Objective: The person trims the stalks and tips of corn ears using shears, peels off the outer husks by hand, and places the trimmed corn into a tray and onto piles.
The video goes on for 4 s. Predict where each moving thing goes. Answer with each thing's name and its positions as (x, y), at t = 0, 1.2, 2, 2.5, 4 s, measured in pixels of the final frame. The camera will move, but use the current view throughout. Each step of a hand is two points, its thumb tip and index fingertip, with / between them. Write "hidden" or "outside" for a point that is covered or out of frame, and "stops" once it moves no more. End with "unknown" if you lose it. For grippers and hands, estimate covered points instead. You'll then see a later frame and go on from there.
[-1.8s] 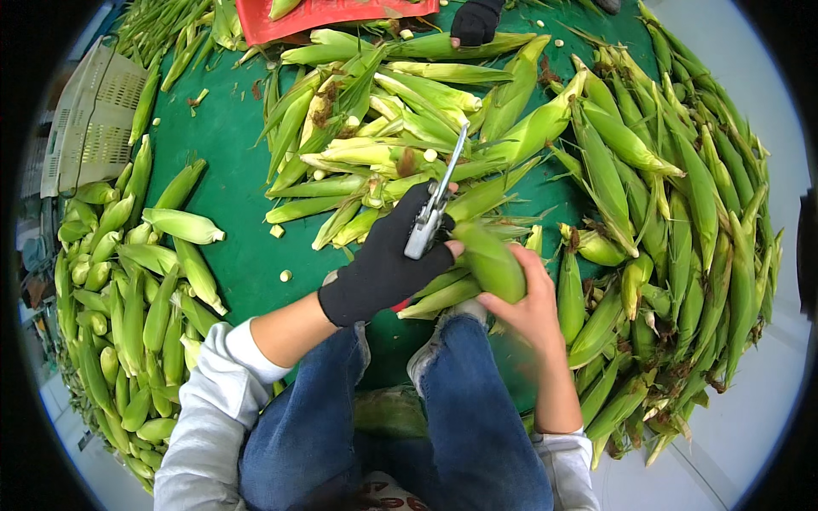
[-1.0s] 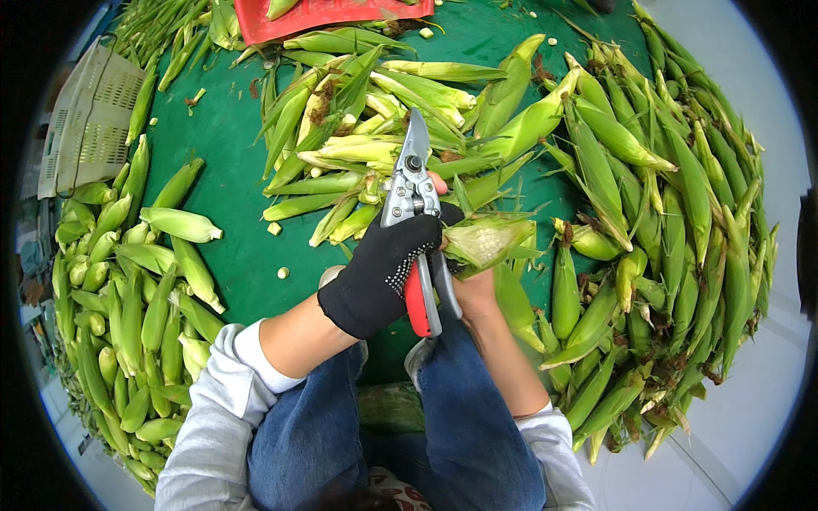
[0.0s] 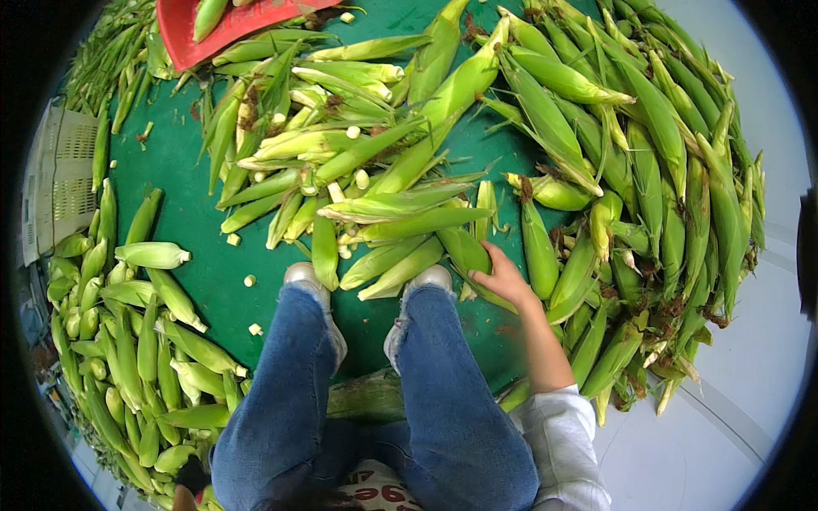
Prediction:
red-handled pruning shears: hidden (352, 256) (365, 252) (337, 192) (341, 217)
green ear of corn: (468, 258) (536, 211) (465, 218) (462, 238) hidden
green ear of corn: (538, 252) (538, 252) (538, 252) (538, 252) (591, 236)
left hand: (211, 459)/(193, 432) (367, 241)/(370, 227) (368, 289)/(371, 204) (332, 226)/(328, 172) (363, 237)/(376, 205)
right hand: (473, 273)/(482, 249) (574, 215)/(567, 181) (460, 259)/(492, 205) (453, 283)/(477, 223) (645, 246)/(624, 180)

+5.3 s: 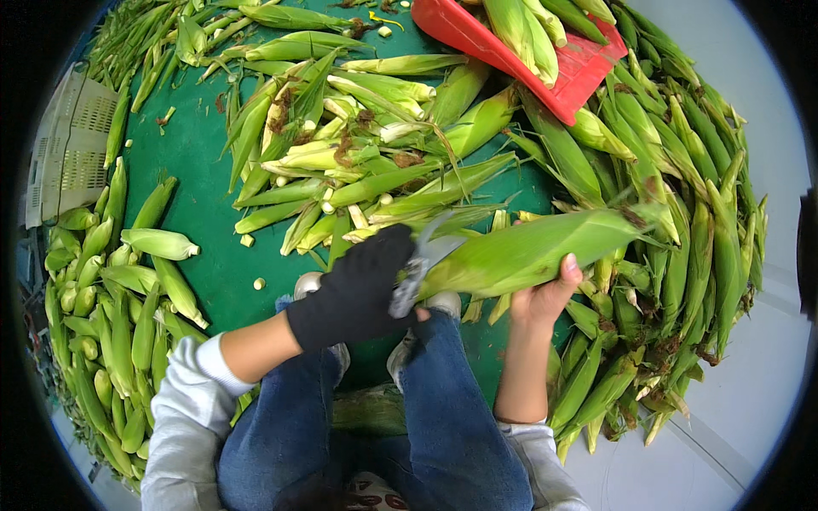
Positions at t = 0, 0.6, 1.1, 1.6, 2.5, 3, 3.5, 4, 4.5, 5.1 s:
red-handled pruning shears: (412, 278) (357, 281) (361, 207) (370, 207) (205, 337) (277, 311) (413, 260) (377, 258) (398, 290) (427, 263)
green ear of corn: (530, 252) (507, 243) (483, 257) (480, 255) (237, 321) hidden hidden hidden hidden hidden
long green ear of corn: (562, 153) (562, 153) (562, 153) (562, 153) (562, 153) (567, 154) (631, 227) (546, 234) (523, 251) (517, 235)
left hand: (423, 314)/(415, 237) (349, 307)/(362, 249) (357, 242)/(360, 183) (341, 236)/(354, 191) (213, 368)/(196, 322) (186, 440)/(165, 413) (428, 310)/(430, 246) (399, 272)/(397, 242) (407, 304)/(411, 265) (423, 303)/(425, 246)
right hand: (568, 256)/(561, 221) (504, 255)/(519, 225) (476, 287)/(500, 240) (491, 286)/(498, 240) (440, 265)/(454, 236) (564, 185)/(579, 146) (627, 276)/(622, 223) (583, 250)/(566, 222) (552, 257)/(538, 227) (504, 242)/(524, 218)

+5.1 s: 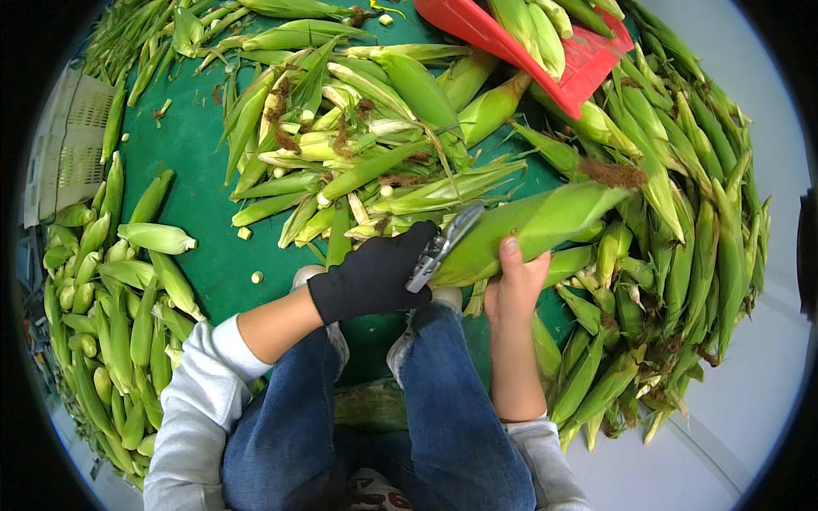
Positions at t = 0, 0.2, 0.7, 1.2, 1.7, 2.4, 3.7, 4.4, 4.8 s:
red-handled pruning shears: (432, 255) (422, 257) (384, 234) (397, 319) (401, 283) (396, 233) (314, 231) (224, 245) (158, 328)
long green ear of corn: (527, 230) (517, 237) (491, 243) (558, 250) (520, 219) (477, 250) (408, 240) (241, 213) (112, 263)
green ear of corn: (419, 92) (419, 92) (419, 92) (419, 92) (419, 92) (419, 92) (419, 92) (432, 73) outside
left hand: (426, 297)/(430, 238) (420, 296)/(424, 237) (398, 270)/(410, 225) (410, 328)/(423, 303) (398, 322)/(408, 254) (425, 260)/(409, 200) (366, 260)/(376, 228) (219, 226)/(253, 195) (125, 293)/(135, 242)
right hand: (512, 236)/(533, 212) (527, 243)/(524, 211) (551, 226)/(525, 200) (601, 256)/(592, 235) (494, 257)/(538, 221) (456, 282)/(485, 236) (430, 275)/(446, 224) (442, 92)/(466, 77) (222, 63)/outside

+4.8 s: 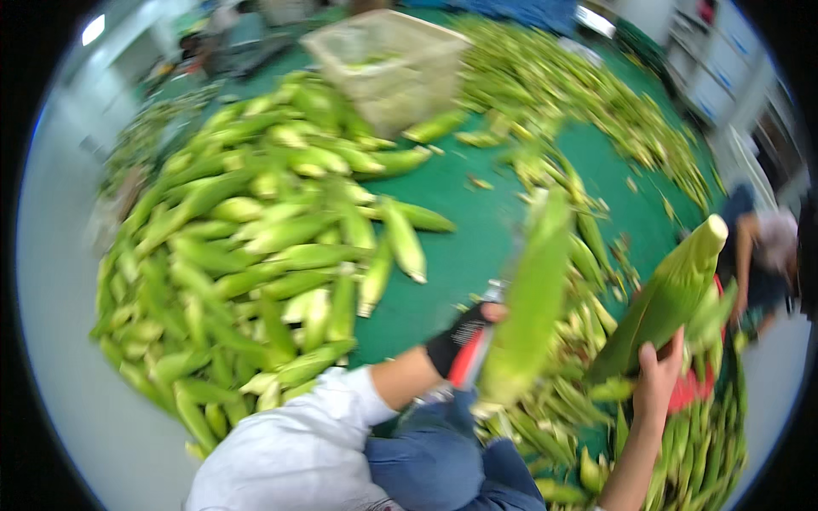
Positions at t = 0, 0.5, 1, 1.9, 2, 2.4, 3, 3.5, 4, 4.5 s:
red-handled pruning shears: (476, 342) (307, 356) (175, 353) (139, 345) (139, 325) (329, 285) (516, 421) (532, 393) (520, 447) (521, 442)
long green ear of corn: (527, 307) (314, 321) (156, 319) hidden hidden hidden hidden hidden hidden hidden
green ear of corn: (665, 300) (348, 271) (171, 278) hidden hidden hidden hidden hidden hidden hidden
green ear of corn: (602, 468) (602, 468) (602, 468) (602, 468) (602, 468) (602, 468) (602, 468) (575, 467) (619, 474) (591, 463)
left hand: (489, 309)/(527, 308) (284, 316)/(315, 290) (152, 320)/(152, 306) (137, 334)/(129, 344) (147, 318)/(124, 324) (338, 314)/(333, 269) (512, 418)/(527, 417) (533, 409)/(555, 386) (533, 448)/(540, 444) (532, 449)/(535, 440)
right hand: (641, 344)/(664, 308) (346, 336)/(381, 262) (616, 350)/(621, 332) (617, 431)/(629, 416) (601, 451)/(613, 437) (529, 504)/(539, 495) (570, 475)/(562, 474) (573, 473)/(569, 463) (617, 469)/(622, 467) (591, 469)/(589, 457)

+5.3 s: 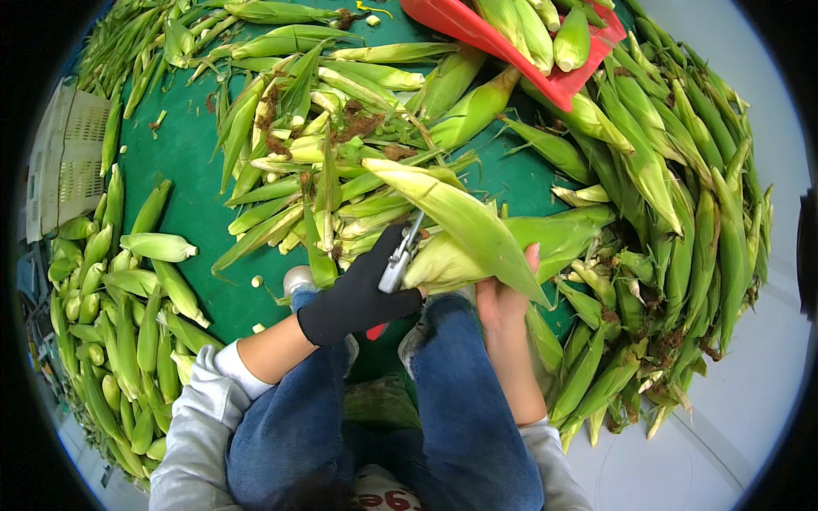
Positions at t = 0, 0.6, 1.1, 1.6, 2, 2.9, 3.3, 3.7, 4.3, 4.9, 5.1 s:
red-handled pruning shears: (397, 262) (318, 231) (420, 251) (349, 216) (357, 246) (357, 246) (357, 246) (357, 246) (361, 233) (370, 215) (319, 236)
green ear of corn: (505, 249) (543, 251) (485, 239) (483, 247) (442, 232) (437, 207) (217, 357) hidden hidden hidden hidden
long-stalked ear of corn: (474, 111) (474, 111) (474, 111) (474, 111) (474, 111) (474, 111) (474, 111) (474, 111) (474, 122) (570, 236) (552, 295)
left hand: (421, 296)/(417, 232) (341, 255)/(331, 216) (418, 274)/(438, 209) (389, 275)/(395, 232) (439, 200)/(425, 214) (404, 182)/(388, 166) (217, 374)/(201, 338) (211, 375)/(204, 353) (351, 252)/(367, 225) (362, 244)/(364, 182) (336, 230)/(359, 219)
right hand: (534, 244)/(510, 227) (576, 240)/(544, 208) (482, 271)/(507, 229) (467, 276)/(499, 226) (433, 288)/(466, 214) (414, 273)/(453, 196) (418, 294)/(423, 258) (498, 205)/(503, 197) (466, 126)/(472, 137) (556, 272)/(572, 251) (508, 311)/(524, 290)

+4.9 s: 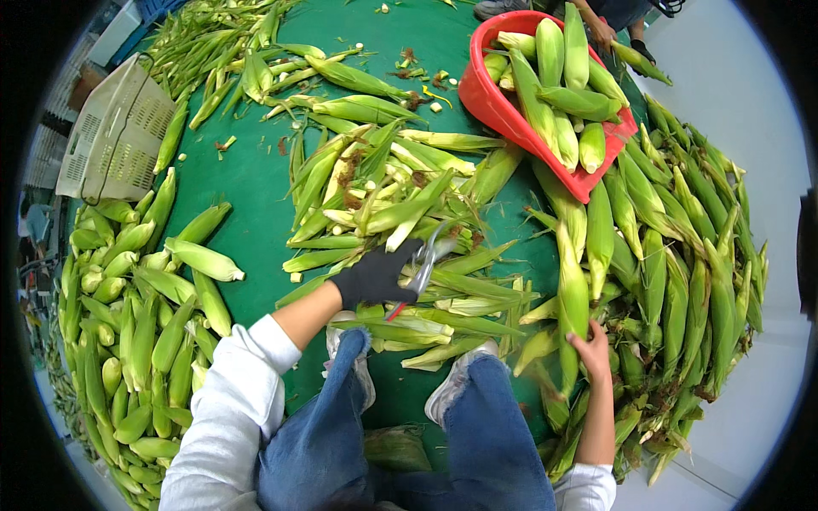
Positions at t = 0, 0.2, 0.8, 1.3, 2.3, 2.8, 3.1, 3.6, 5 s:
red-handled pruning shears: (422, 271) (395, 277) (257, 301) (258, 230) (390, 288) (354, 142) (338, 64) (237, 231) (423, 325)
long-stalked ear of corn: (573, 300) (557, 349) (548, 323) (548, 323) (548, 323) (548, 330) (451, 359) (455, 291) (497, 287)
green ear of corn: (354, 78) (354, 78) (354, 78) (354, 78) (399, 30) (555, 133) stops
heap of loose corn husks: (390, 217) (390, 217) (365, 227) (337, 186) (347, 186) (347, 60) hidden hidden (314, 36)
left hand: (402, 297)/(408, 246) (393, 280)/(406, 274) (284, 325)/(259, 306) (285, 250)/(274, 241) (392, 306)/(398, 293) (350, 102)/(347, 91) (327, 86)/(334, 55) (250, 264)/(244, 231) (415, 355)/(417, 316)
right hand: (560, 332)/(573, 316) (518, 365)/(532, 348) (456, 343)/(454, 357) (388, 256)/(375, 263) (402, 63)/(419, 49) (572, 365)/(585, 341) (487, 385)/(498, 359) (484, 324)/(491, 292) (551, 297)/(571, 279)

